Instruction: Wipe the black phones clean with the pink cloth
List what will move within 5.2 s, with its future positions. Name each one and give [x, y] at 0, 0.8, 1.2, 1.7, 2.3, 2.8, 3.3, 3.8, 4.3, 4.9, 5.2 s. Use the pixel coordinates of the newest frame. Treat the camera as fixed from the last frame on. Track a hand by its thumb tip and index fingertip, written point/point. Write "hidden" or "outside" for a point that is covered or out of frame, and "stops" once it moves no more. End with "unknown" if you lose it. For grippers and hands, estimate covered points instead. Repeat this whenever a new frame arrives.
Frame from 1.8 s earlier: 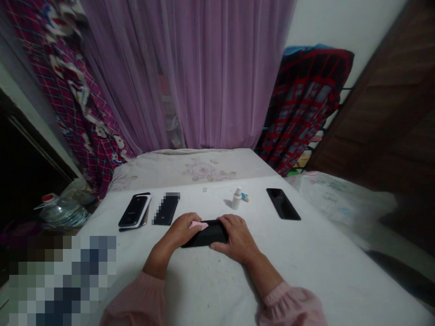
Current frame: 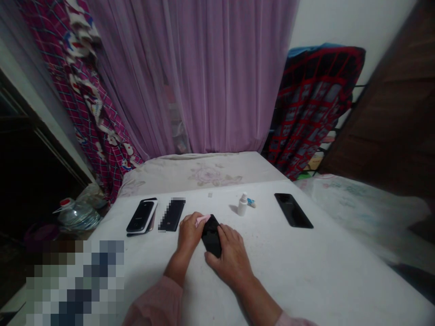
pink cloth: [202, 220] [199, 220] [199, 230] [200, 221] [204, 229] [203, 221] [206, 226] [208, 220] [208, 225] [208, 220] [207, 219]
left hand: [203, 220]/[204, 219] [199, 221]/[200, 222] [202, 229]/[202, 229] [200, 222]/[200, 223] [205, 228]/[205, 227] [204, 220]/[203, 221] [207, 226]/[207, 225] [209, 220]/[208, 220] [211, 225]/[210, 224] [211, 219]/[209, 220] [209, 218]/[208, 218]
right hand: [212, 253]/[214, 227] [212, 253]/[214, 227] [213, 254]/[216, 227] [214, 254]/[216, 227] [213, 253]/[215, 227] [213, 254]/[216, 227] [213, 254]/[216, 227] [213, 253]/[215, 226] [215, 250]/[222, 223] [219, 256]/[230, 276] [206, 269]/[227, 284]

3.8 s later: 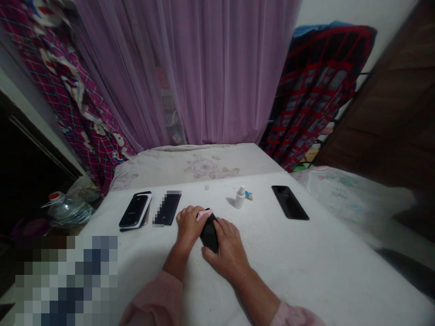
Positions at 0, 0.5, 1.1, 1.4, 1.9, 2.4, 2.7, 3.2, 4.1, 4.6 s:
right hand: [210, 247]/[211, 220] [212, 244]/[219, 217] [215, 250]/[226, 270] [202, 264]/[224, 278] [203, 263]/[224, 275] [222, 236]/[225, 228] [217, 238]/[225, 221] stops

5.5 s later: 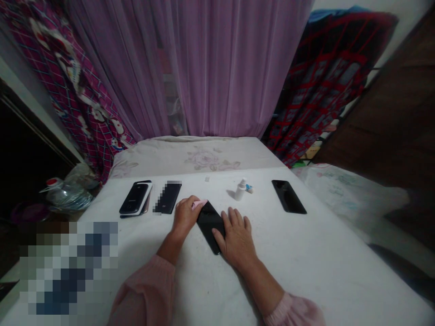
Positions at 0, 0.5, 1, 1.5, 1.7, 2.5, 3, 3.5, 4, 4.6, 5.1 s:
pink cloth: [198, 205] [200, 213] [197, 207] [194, 208] [198, 214] [197, 211] [197, 206] [196, 204] [198, 208] [198, 201] [207, 210]
left hand: [202, 203]/[200, 204] [204, 213]/[200, 214] [202, 206]/[200, 207] [199, 207]/[196, 209] [200, 213]/[199, 214] [201, 210]/[199, 210] [200, 206]/[199, 205] [199, 203]/[198, 204] [200, 207]/[200, 205] [200, 201]/[198, 202] [211, 209]/[209, 211]

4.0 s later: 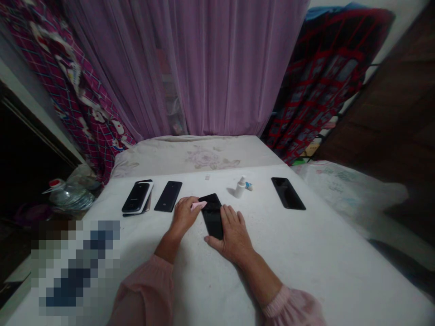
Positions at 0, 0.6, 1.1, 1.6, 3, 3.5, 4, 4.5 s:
pink cloth: [198, 206] [198, 199] [207, 208] [203, 197] [204, 196] [199, 204] [197, 198] [197, 207]
left hand: [201, 205]/[200, 203] [201, 199]/[199, 200] [211, 206]/[209, 209] [204, 196]/[205, 196] [206, 195]/[205, 196] [200, 204]/[202, 202] [197, 198]/[198, 198] [199, 206]/[199, 204]

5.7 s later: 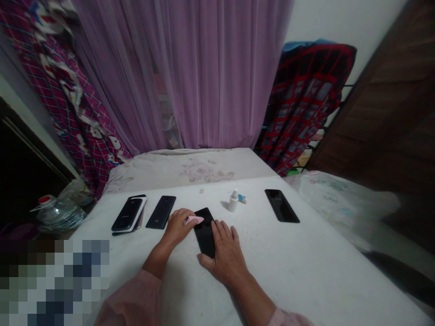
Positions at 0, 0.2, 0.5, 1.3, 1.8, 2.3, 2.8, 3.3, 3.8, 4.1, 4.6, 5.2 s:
pink cloth: [195, 219] [196, 212] [197, 212] [198, 210] [197, 215] [199, 216] [198, 213] [198, 218] [198, 208] [198, 211] [200, 218] [199, 210]
left hand: [196, 219]/[196, 218] [197, 212]/[197, 212] [198, 212]/[199, 212] [199, 209]/[199, 210] [198, 216]/[199, 215] [199, 216]/[200, 214] [198, 214]/[199, 213] [199, 219]/[200, 217] [200, 208]/[200, 209] [199, 212]/[199, 213] [201, 218]/[201, 215] [202, 210]/[201, 211]

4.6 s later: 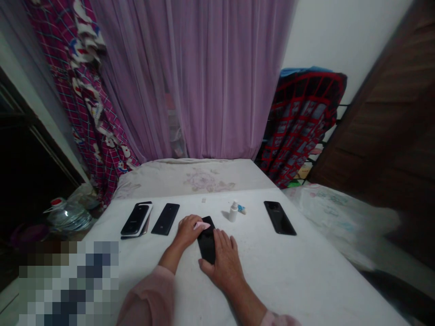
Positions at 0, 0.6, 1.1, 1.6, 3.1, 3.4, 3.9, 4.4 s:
pink cloth: [202, 225] [201, 218] [206, 223] [206, 215] [204, 224] [202, 229] [201, 218] [207, 224]
left hand: [203, 226]/[203, 223] [204, 218]/[203, 219] [210, 223]/[207, 223] [210, 215]/[207, 216] [207, 224]/[206, 224] [203, 230]/[203, 229] [204, 218]/[202, 218] [209, 226]/[208, 226]
right hand: [205, 259]/[212, 230] [205, 258]/[213, 231] [205, 260]/[212, 233] [205, 258]/[213, 233] [204, 258]/[211, 235] [205, 257]/[211, 234] [207, 258]/[212, 235] [211, 261]/[217, 241]

